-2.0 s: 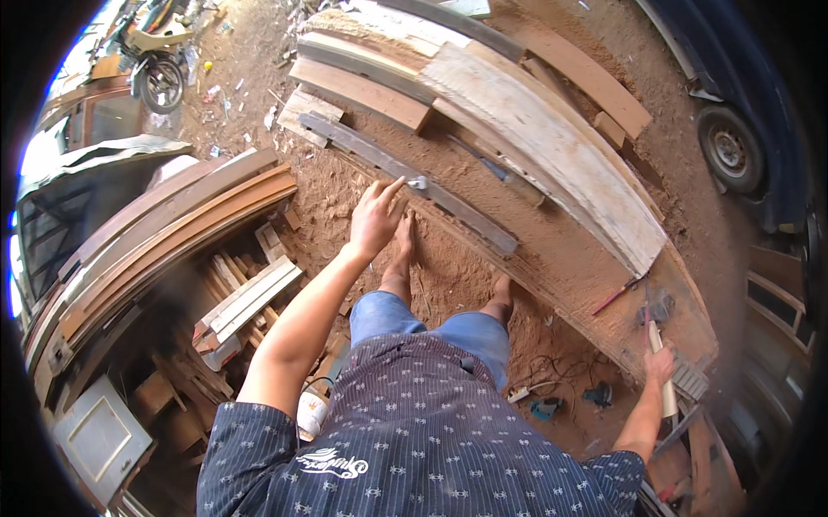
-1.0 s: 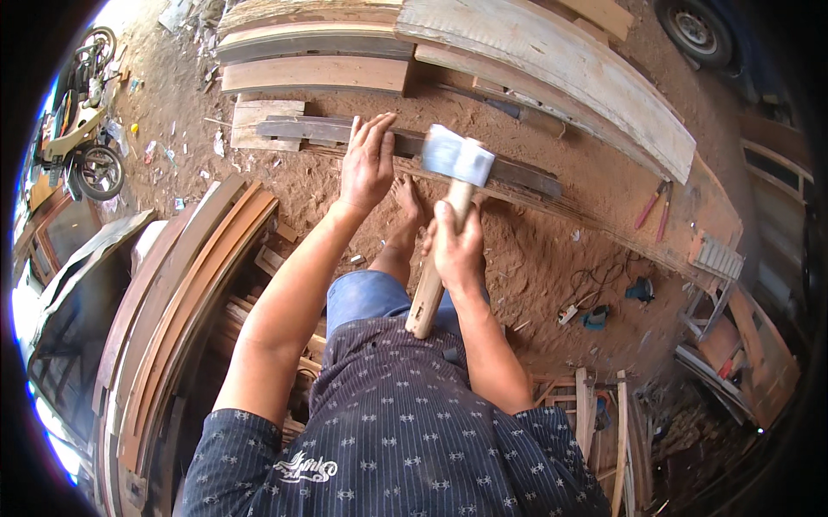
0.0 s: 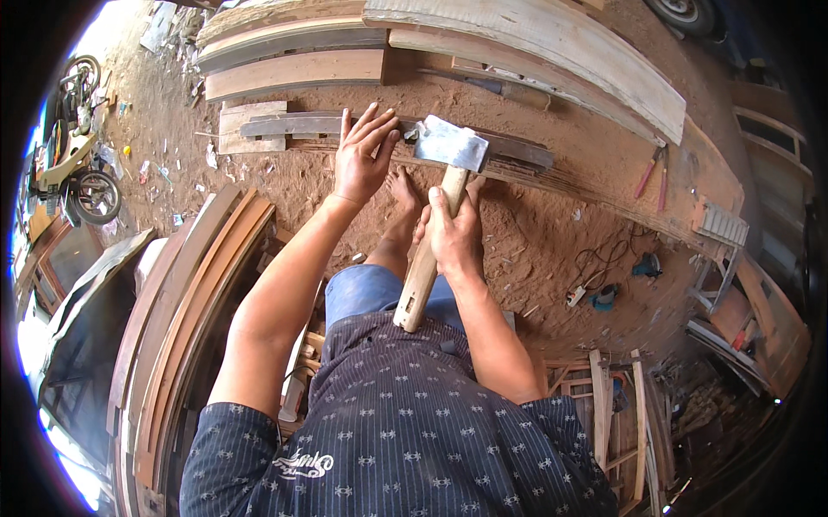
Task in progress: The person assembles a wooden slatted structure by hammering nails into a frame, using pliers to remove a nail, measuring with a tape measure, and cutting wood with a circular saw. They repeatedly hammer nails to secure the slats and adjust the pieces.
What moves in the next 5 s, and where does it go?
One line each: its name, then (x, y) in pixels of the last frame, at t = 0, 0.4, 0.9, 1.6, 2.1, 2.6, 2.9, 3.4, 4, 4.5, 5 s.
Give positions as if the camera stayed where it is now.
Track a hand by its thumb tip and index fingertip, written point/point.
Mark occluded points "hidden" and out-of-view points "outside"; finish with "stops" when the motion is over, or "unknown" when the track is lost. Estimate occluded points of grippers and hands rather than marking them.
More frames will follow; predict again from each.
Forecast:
hatchet with wooden handle: (450, 189) (438, 186) (464, 194) (431, 139) (342, 112) outside (586, 16) (537, 28) (509, 24) (519, 19) (537, 25)
small nail: (409, 132) (404, 130) (398, 127) (383, 159) (308, 164) (404, 23) (432, 12) (426, 14) (416, 11) (442, 3) (437, 7)
left hand: (396, 134)/(397, 119) (405, 139)/(405, 129) (399, 132)/(397, 128) (374, 163)/(375, 152) (305, 183)/(317, 157) (394, 22)/(397, 26) (440, 10)/(430, 11) (423, 15)/(417, 15) (420, 16)/(413, 16) (443, 9)/(431, 8) (441, 8)/(429, 5)
right hand: (435, 190)/(435, 192) (422, 185)/(417, 183) (443, 195)/(449, 192) (396, 151)/(415, 126) (312, 157)/(327, 109) outside (586, 22)/(578, 29) (524, 44)/(537, 40) (494, 31)/(513, 31) (507, 26)/(524, 26) (523, 33)/(531, 24)

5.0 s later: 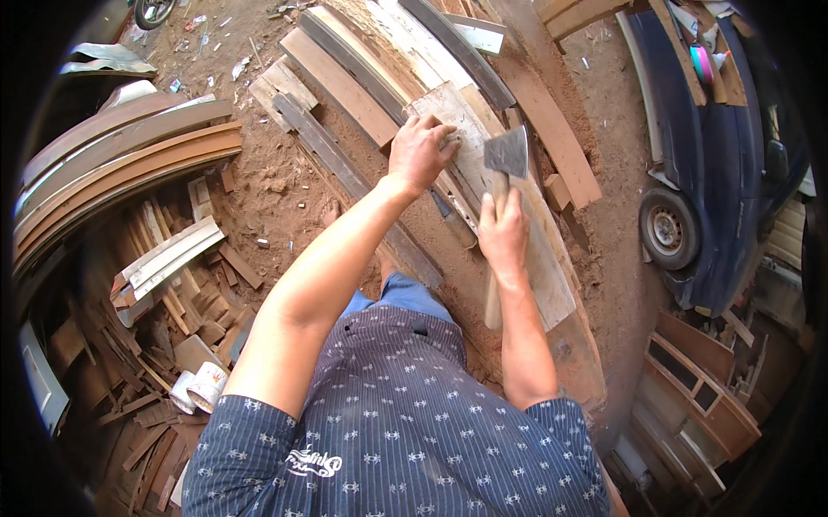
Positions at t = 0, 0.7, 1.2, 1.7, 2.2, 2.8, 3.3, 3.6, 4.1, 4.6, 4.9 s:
hatchet with wooden handle: (501, 196) (518, 211) (518, 211) (518, 211) (518, 211) (518, 211) (518, 211) (518, 211) (509, 217) (364, 218) (310, 154)
small nail: (455, 137) (442, 171) (414, 213) (353, 260) hidden hidden hidden hidden hidden hidden hidden
left hand: (456, 140)/(453, 131) (436, 176)/(437, 174) (387, 211)/(395, 232) (340, 260)/(353, 264) (262, 322)/(277, 314) (211, 391)/(212, 391) (231, 353)/(241, 349) (247, 321)/(253, 323) (271, 242)/(272, 240) (281, 100)/(273, 92) (288, 94)/(291, 92)
right hand: (488, 195)/(501, 192) (455, 179)/(447, 174) (422, 221)/(423, 218) (367, 266)/(361, 251) (272, 319)/(272, 316) (219, 361)/(233, 366) (321, 303)/(334, 297) (484, 242)/(513, 232) (497, 219)/(521, 201) (354, 209)/(361, 212) (302, 146)/(307, 159)

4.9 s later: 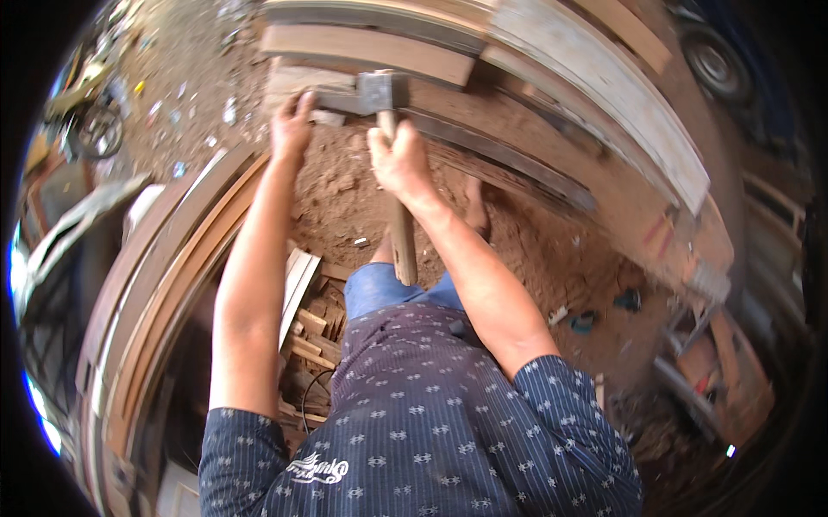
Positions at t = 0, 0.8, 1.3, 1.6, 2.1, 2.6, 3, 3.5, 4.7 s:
hatchet with wooden handle: (388, 136) (572, 213) (581, 228) (614, 220) (605, 240) (620, 272) (650, 304) (630, 342) (654, 374)
chisel with wooden handle: (556, 119) (556, 119) (556, 119) (556, 119) (533, 116) (533, 123) (629, 257) (612, 246) (609, 234)
left hand: (311, 93)/(310, 90) (406, 142)/(389, 109) (470, 177)/(460, 138) (485, 176)/(478, 153) (534, 128)/(539, 119) (526, 128)/(531, 112) (629, 256)/(644, 249) (615, 266)/(622, 252) (616, 248)/(621, 238)
right hand: (373, 132)/(384, 142) (560, 214)/(572, 201) (572, 219)/(563, 224) (606, 215)/(613, 204) (594, 240)/(598, 237) (613, 273)/(614, 268) (640, 284)/(635, 291) (627, 323)/(621, 328) (670, 356)/(651, 365)

